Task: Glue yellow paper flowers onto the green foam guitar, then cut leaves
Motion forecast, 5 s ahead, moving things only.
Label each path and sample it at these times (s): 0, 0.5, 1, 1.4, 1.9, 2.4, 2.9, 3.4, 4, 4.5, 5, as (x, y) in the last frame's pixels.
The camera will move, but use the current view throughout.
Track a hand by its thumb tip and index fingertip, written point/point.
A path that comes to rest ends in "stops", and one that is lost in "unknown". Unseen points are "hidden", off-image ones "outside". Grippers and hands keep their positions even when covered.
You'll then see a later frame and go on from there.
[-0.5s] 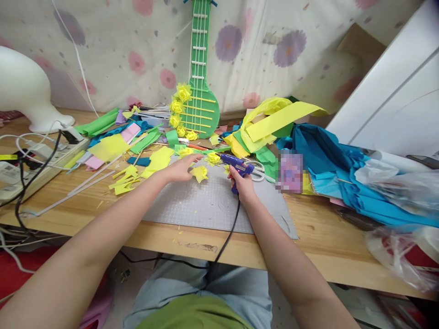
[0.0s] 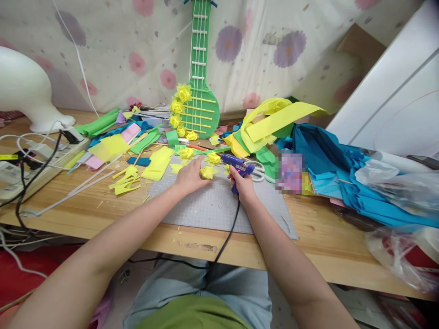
blue hot glue gun: (238, 166) (241, 167) (241, 166) (241, 167) (240, 167) (229, 170) (229, 170) (229, 169) (239, 166) stops
yellow paper petal: hidden (177, 168) (180, 168) (179, 167) (178, 167) (202, 167) (205, 167) (206, 166) (205, 169) hidden hidden
left hand: (211, 181)/(204, 157) (173, 161)/(170, 163) (179, 169)/(175, 169) (178, 165)/(175, 168) (178, 161)/(175, 164) (201, 165)/(199, 168) (204, 166)/(201, 169) (202, 166)/(201, 170) (198, 168)/(205, 163) (201, 168)/(206, 165) (201, 173)/(208, 170)
right hand: (230, 166)/(231, 175) (232, 165)/(232, 174) (232, 165)/(232, 174) (232, 165)/(232, 174) (232, 165)/(231, 174) (220, 175)/(221, 176) (220, 174)/(221, 176) (221, 174)/(222, 177) (231, 165)/(233, 175) stops

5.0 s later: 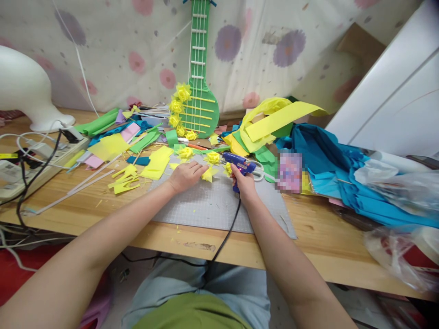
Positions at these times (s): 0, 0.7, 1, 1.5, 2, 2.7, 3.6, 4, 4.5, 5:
blue hot glue gun: (240, 164) (240, 164) (240, 165) (232, 165) (226, 164) (226, 166) (234, 165) (235, 165) stops
left hand: (200, 172)/(207, 169) (193, 175)/(206, 165) (189, 173)/(187, 163) (201, 182)/(193, 169) (196, 180)/(194, 166) (201, 175)/(197, 161) (208, 173)/(204, 163) (207, 172)/(205, 166) (173, 162)/(170, 161) (177, 168)/(174, 165)
right hand: (231, 164)/(233, 174) (231, 164)/(233, 174) (231, 164)/(233, 174) (215, 173)/(224, 171) (211, 174)/(217, 171) (213, 177)/(218, 173) (221, 170)/(227, 170) (222, 170)/(228, 170) (225, 168)/(229, 169) (226, 168)/(229, 170)

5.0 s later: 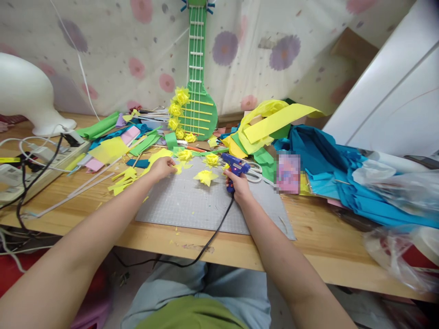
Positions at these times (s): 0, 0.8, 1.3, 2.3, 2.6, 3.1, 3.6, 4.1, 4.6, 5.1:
blue hot glue gun: (236, 166) (230, 168) (224, 170) (225, 170) (227, 169) (223, 171) (240, 165) stops
yellow paper petal: (178, 169) (179, 169) (188, 163) (196, 161) (197, 162) (197, 163) (202, 169) hidden hidden hidden
left hand: (176, 170)/(173, 168) (177, 166)/(176, 168) (186, 162)/(182, 156) (196, 166)/(193, 159) (195, 165)/(192, 159) (196, 163)/(190, 157) (199, 168)/(200, 171) (200, 169)/(200, 174) (190, 168)/(203, 166) (206, 165)/(202, 161)
right hand: (224, 170)/(227, 172) (220, 170)/(222, 177) (216, 174)/(218, 179) (216, 174)/(219, 177) (218, 173)/(220, 176) (215, 176)/(218, 179) (230, 164)/(234, 174) stops

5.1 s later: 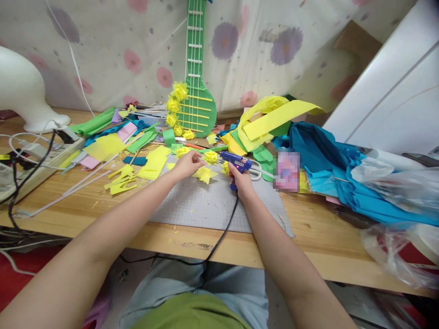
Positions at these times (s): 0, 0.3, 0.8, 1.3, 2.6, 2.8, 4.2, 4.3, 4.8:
blue hot glue gun: (237, 163) (237, 163) (237, 163) (238, 163) (238, 164) (238, 164) (224, 168) (225, 168) (232, 165)
yellow paper petal: hidden hidden hidden hidden (175, 168) (175, 166) (198, 168) stops
left hand: (205, 163)/(201, 158) (202, 168)/(199, 161) (203, 172)/(198, 162) (203, 172)/(197, 161) (173, 167)/(173, 166) (172, 163)/(174, 162) (196, 161)/(195, 159) stops
right hand: (228, 162)/(231, 172) (228, 162)/(230, 172) (227, 162)/(230, 172) (228, 162)/(231, 171) (229, 163)/(229, 171) (229, 163)/(230, 171) (216, 173)/(217, 174) (216, 173)/(218, 174) (224, 166)/(227, 174)

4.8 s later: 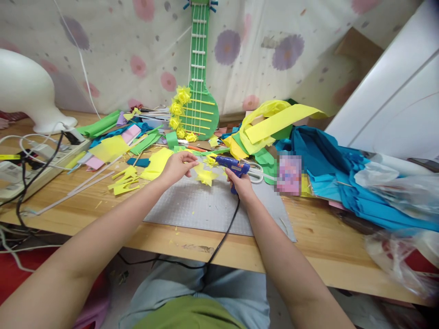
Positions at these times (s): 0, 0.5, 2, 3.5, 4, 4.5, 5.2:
blue hot glue gun: (234, 167) (237, 167) (248, 164) stops
left hand: (202, 163)/(196, 161) (206, 167)/(206, 157) (210, 168)/(219, 143) (210, 167)/(215, 149) (200, 145)/(197, 151) (207, 176)/(204, 165) (204, 171)/(198, 163)
right hand: (225, 168)/(229, 177) (229, 166)/(231, 174) (240, 162)/(240, 171) stops

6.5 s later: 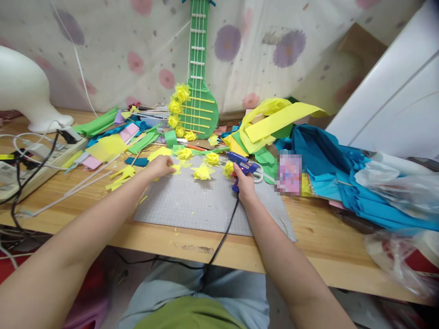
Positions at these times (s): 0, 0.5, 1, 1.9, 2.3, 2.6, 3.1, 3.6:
blue hot glue gun: (242, 165) (242, 165) (242, 164) (223, 172) (221, 174) (221, 173) (228, 169) (240, 165)
yellow paper petal: (176, 168) (177, 167) (178, 164) (197, 171) stops
left hand: (175, 171)/(172, 168) (175, 169)/(173, 168) (173, 163)/(174, 165) (194, 168)/(193, 170) (193, 170)/(192, 171) (194, 171)/(194, 172) (192, 171)/(193, 169) (189, 168)/(193, 167)
right hand: (234, 164)/(234, 173) (234, 164)/(234, 173) (233, 164)/(233, 172) (216, 179)/(215, 173) (214, 181)/(214, 174) (215, 180)/(214, 174) (219, 173)/(223, 181) (231, 164)/(232, 173)

